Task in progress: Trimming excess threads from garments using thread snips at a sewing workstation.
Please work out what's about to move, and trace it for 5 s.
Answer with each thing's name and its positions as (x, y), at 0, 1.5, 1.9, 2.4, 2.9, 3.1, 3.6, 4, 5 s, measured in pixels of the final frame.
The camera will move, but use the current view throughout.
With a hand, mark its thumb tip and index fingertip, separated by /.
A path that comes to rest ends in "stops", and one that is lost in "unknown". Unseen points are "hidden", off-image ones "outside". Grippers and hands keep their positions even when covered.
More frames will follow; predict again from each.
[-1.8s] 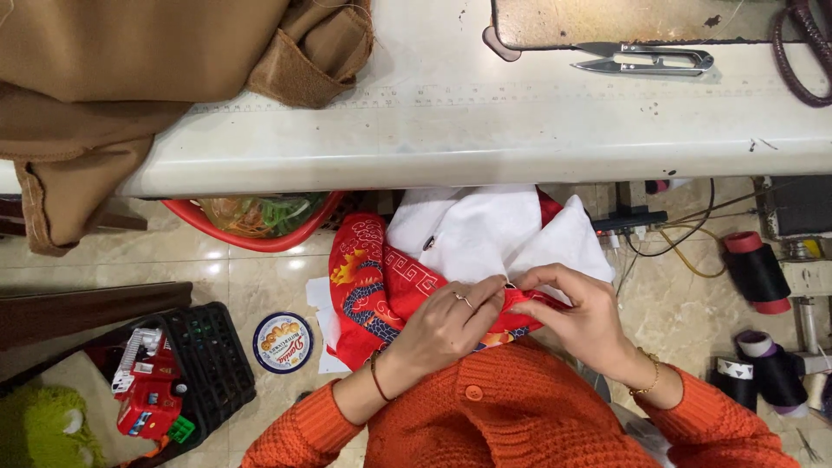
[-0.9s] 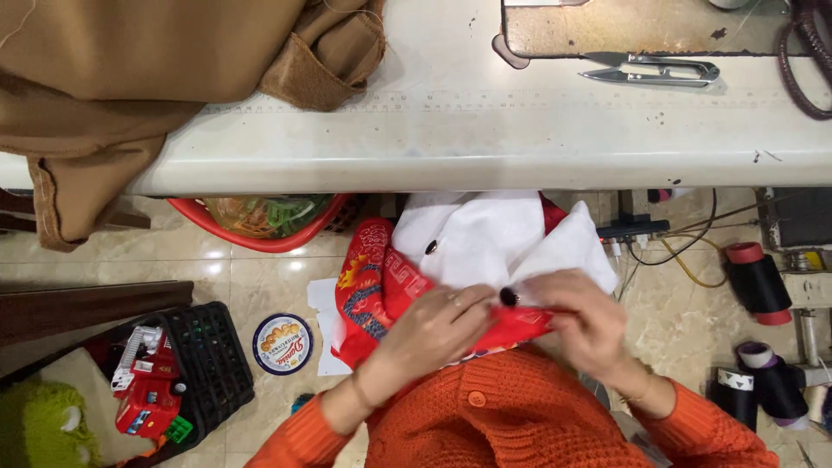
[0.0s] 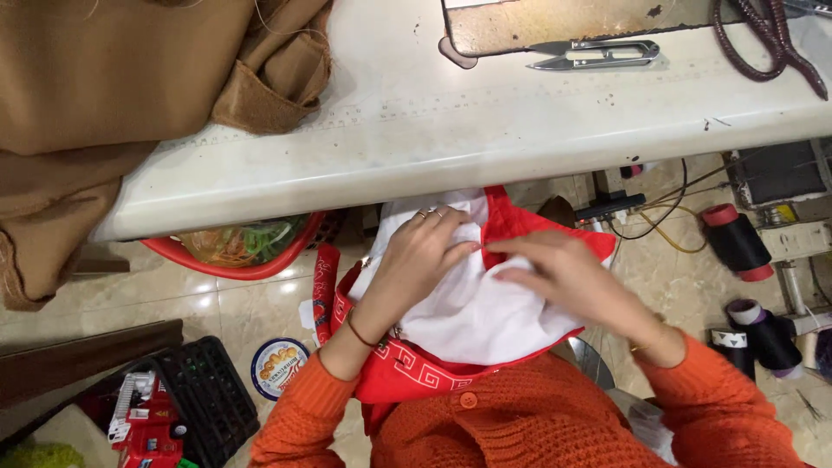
metal thread snips: (595, 55) (505, 238) (507, 236) (508, 236) (505, 239) stops
left hand: (478, 248)/(466, 223) (476, 252)/(479, 240) (480, 251)/(480, 240) (475, 254)/(474, 241) (479, 253)/(480, 243) (475, 252)/(478, 243) (462, 254)/(477, 252) (465, 257)/(474, 263) (475, 276)/(471, 266)
right hand: (500, 276)/(490, 241) (494, 254)/(522, 246) (497, 246)/(526, 248) (494, 256)/(517, 247) (496, 251)/(528, 253) (499, 253)/(531, 252) (498, 260)/(533, 251) (497, 261)/(535, 251) (498, 250)/(492, 242)

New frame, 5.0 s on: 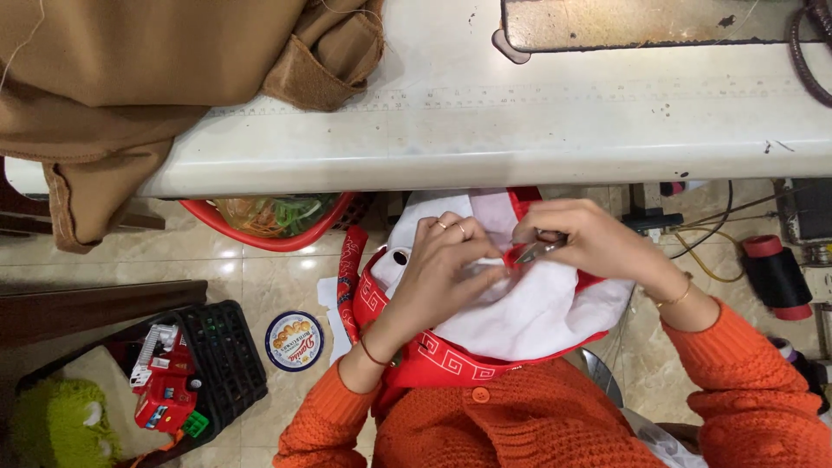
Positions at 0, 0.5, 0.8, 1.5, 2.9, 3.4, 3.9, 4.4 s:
red and white garment with black buttons: (487, 299) (485, 292) (484, 292) (484, 295) (482, 297) (484, 296) (493, 276) (479, 279)
metal thread snips: (539, 247) (545, 257) (541, 250) (579, 233) (546, 242) (550, 243) (672, 231) (565, 304)
left hand: (501, 275)/(498, 265) (481, 249)/(475, 260) (481, 250)/(475, 265) (514, 243)/(520, 245) (509, 247)/(511, 246) (492, 239)/(497, 237) (530, 382)/(534, 327) (495, 344)/(481, 314)
right hand: (527, 252)/(522, 244) (502, 264)/(505, 222) (497, 245)/(502, 241) (531, 221)/(531, 221) (527, 257)/(556, 249) (538, 252)/(552, 250) (639, 227)/(595, 222) (536, 334)/(521, 312)

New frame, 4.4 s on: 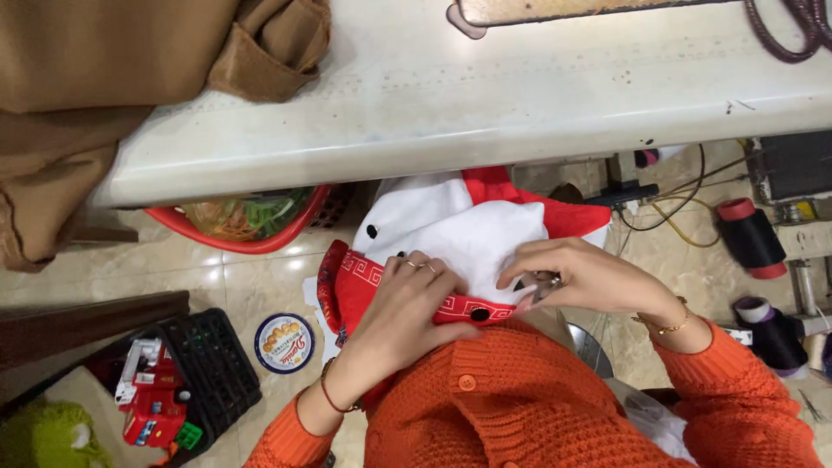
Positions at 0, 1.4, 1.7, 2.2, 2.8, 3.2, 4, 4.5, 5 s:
red and white garment with black buttons: (455, 263) (434, 255) (454, 247) (460, 244) (448, 248) (441, 246) (437, 249) (432, 249) (427, 250)
metal thread snips: (543, 281) (584, 54) stops
left hand: (475, 326)/(460, 298) (445, 291)/(444, 274) (448, 275)/(450, 278) (446, 282)/(448, 268) (452, 283)/(451, 282) (448, 270)/(444, 267) (454, 269)/(448, 279) (459, 265)/(444, 248) (462, 271)/(458, 257)
right hand: (515, 312)/(499, 292) (518, 195)/(497, 185) (465, 288)/(461, 277) (454, 273)/(463, 268) (462, 286)/(469, 267) (464, 276)/(464, 268) (462, 270)/(467, 267) (464, 274)/(468, 257) (462, 280)/(470, 258)

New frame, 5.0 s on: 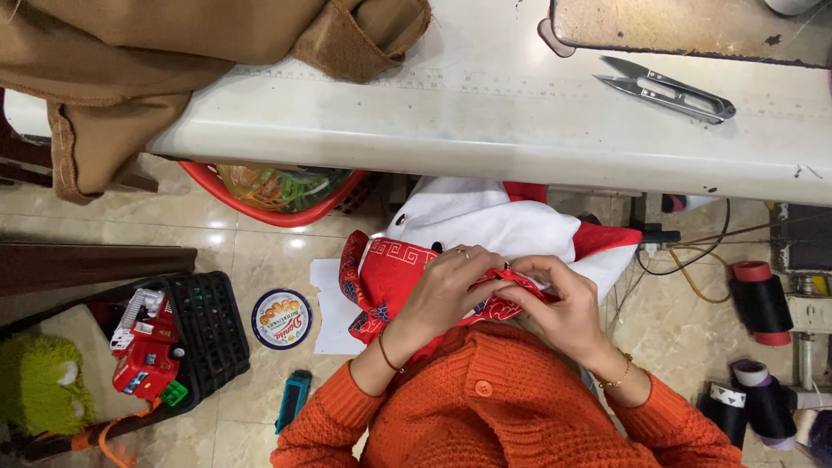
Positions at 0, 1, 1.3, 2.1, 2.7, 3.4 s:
left hand: (505, 281)/(505, 266) (511, 281)/(500, 278) (477, 245)/(498, 264) (474, 235)/(484, 237) (481, 240)/(486, 238) (501, 268)/(507, 260)

